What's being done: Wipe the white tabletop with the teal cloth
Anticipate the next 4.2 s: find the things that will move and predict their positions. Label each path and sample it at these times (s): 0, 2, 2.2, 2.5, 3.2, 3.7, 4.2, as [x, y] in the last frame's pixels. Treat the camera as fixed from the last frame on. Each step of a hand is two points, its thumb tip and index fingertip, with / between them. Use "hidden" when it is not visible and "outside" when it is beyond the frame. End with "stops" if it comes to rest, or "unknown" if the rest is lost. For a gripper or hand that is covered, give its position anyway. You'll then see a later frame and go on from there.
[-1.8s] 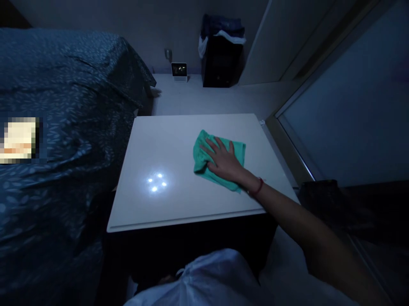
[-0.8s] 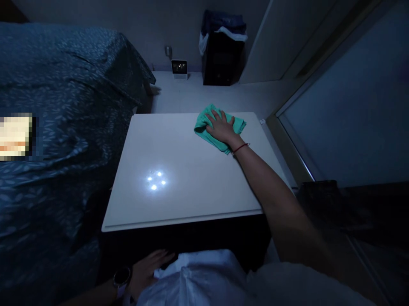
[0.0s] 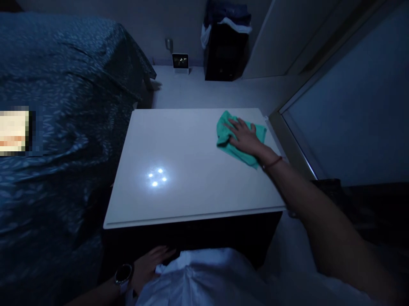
teal cloth: [241, 138] [276, 178] [256, 131] [202, 121] [207, 122] [188, 133] [180, 142]
right hand: [227, 138]/[221, 124] [266, 173]/[264, 151] [251, 126]/[255, 117] [186, 118]/[191, 105] [194, 123]/[192, 110] [169, 131]/[176, 118] [169, 149]/[162, 134]

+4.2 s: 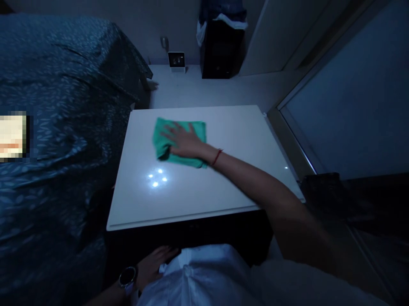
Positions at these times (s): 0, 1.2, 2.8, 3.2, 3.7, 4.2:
teal cloth: [180, 142] [200, 146] [267, 177] [130, 199] [258, 186] hidden
right hand: [169, 149]/[162, 134] [190, 153]/[182, 137] [248, 168]/[251, 150] [108, 218]/[111, 187] [240, 183]/[240, 164] unknown

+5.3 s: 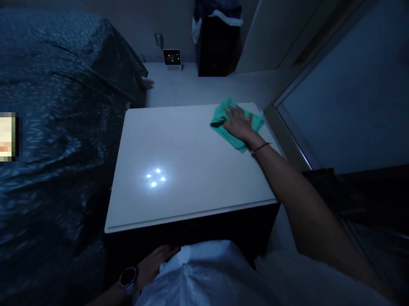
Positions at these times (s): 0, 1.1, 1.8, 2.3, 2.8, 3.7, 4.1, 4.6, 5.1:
teal cloth: [236, 124] [214, 139] [165, 169] [209, 158] [237, 175] [253, 186] [260, 142] [251, 130] [255, 178]
right hand: [222, 123]/[221, 111] [201, 143]/[195, 128] [145, 181]/[144, 157] [196, 166]/[188, 148] [220, 172]/[222, 153] [237, 191]/[231, 169] [249, 139]/[252, 126] [239, 129]/[239, 116] [241, 183]/[231, 163]

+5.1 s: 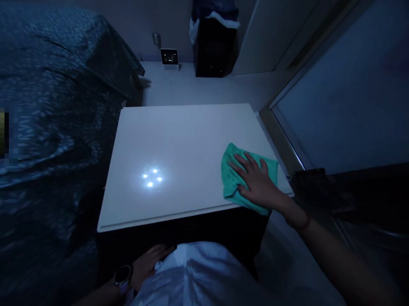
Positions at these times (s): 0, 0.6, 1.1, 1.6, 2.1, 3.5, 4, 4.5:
teal cloth: [249, 178] [221, 122] [224, 188] [199, 119] [188, 195] [146, 127] [124, 191] [124, 140]
right hand: [236, 182]/[226, 162] [204, 125]/[205, 110] [216, 203]/[196, 182] [185, 121]/[180, 107] [187, 216]/[163, 204] [135, 132]/[123, 120] [117, 205]/[95, 206] [108, 147]/[103, 142]

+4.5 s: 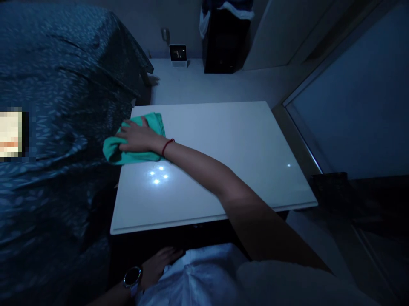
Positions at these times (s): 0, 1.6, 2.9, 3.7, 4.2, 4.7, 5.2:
teal cloth: [135, 139] [175, 156] [211, 194] [211, 158] [232, 152] [230, 138] [250, 176]
right hand: [120, 147]/[115, 140] [166, 169]/[151, 152] [204, 212]/[183, 190] [198, 170]/[187, 148] [218, 159]/[208, 142] [215, 143]/[209, 125] [237, 186]/[222, 165]

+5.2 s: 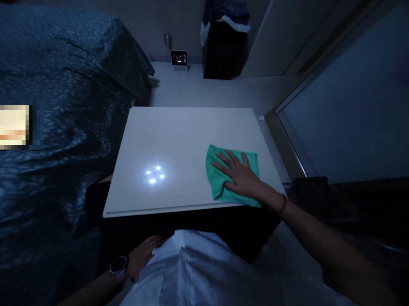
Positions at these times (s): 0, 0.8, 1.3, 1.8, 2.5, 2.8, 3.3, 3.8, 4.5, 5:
teal cloth: [233, 174] [241, 177] [237, 130] [246, 148] [247, 128] [244, 121] [267, 182] [118, 204] [202, 121] [245, 125]
right hand: [221, 183]/[209, 164] [230, 181]/[220, 162] [225, 130]/[222, 117] [231, 147]/[229, 129] [239, 123]/[243, 114] [241, 111]/[244, 104] [258, 179]/[267, 156] [103, 218]/[96, 199] [191, 115]/[191, 104] [233, 115]/[243, 110]

